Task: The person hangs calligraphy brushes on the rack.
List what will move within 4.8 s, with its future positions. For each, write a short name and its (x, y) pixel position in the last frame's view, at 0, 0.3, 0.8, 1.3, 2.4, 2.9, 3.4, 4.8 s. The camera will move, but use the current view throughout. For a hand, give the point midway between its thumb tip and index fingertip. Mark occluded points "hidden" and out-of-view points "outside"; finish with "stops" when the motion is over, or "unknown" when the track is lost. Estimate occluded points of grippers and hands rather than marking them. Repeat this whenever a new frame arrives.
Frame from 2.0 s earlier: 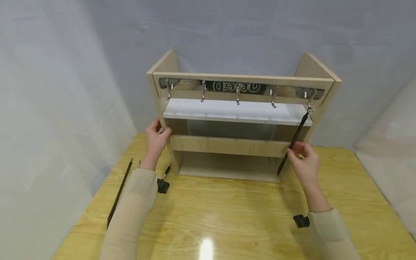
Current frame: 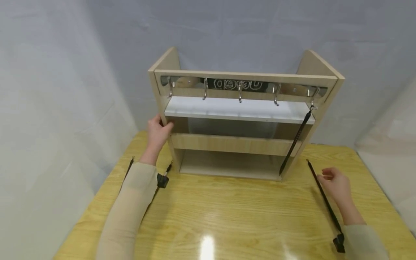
black calligraphy brush: (324, 196) (324, 196) (324, 196) (323, 196) (321, 196) (321, 187) (324, 179) (319, 164)
right hand: (311, 172) (310, 178) (308, 183) (309, 185) (308, 187) (311, 179) (316, 174) (309, 166)

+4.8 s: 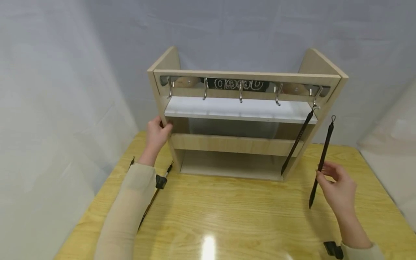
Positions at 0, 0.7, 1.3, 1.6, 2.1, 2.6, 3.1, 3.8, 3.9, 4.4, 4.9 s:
black calligraphy brush: (321, 165) (304, 159) (286, 156) (281, 154) (276, 151) (276, 150) (275, 150) (276, 150) (277, 150) (279, 150) (283, 148)
right hand: (311, 166) (293, 164) (277, 160) (272, 160) (267, 155) (267, 154) (266, 154) (267, 153) (268, 153) (269, 152) (274, 150)

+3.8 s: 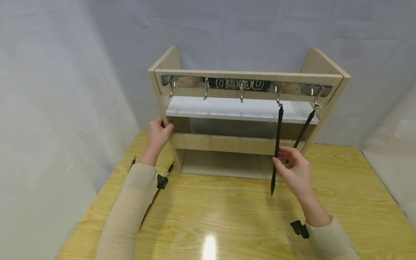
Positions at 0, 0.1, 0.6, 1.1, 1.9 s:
black calligraphy brush: (277, 150) (277, 150) (280, 150) (284, 149) (287, 147)
right hand: (268, 153) (269, 153) (270, 152) (275, 150) (278, 149)

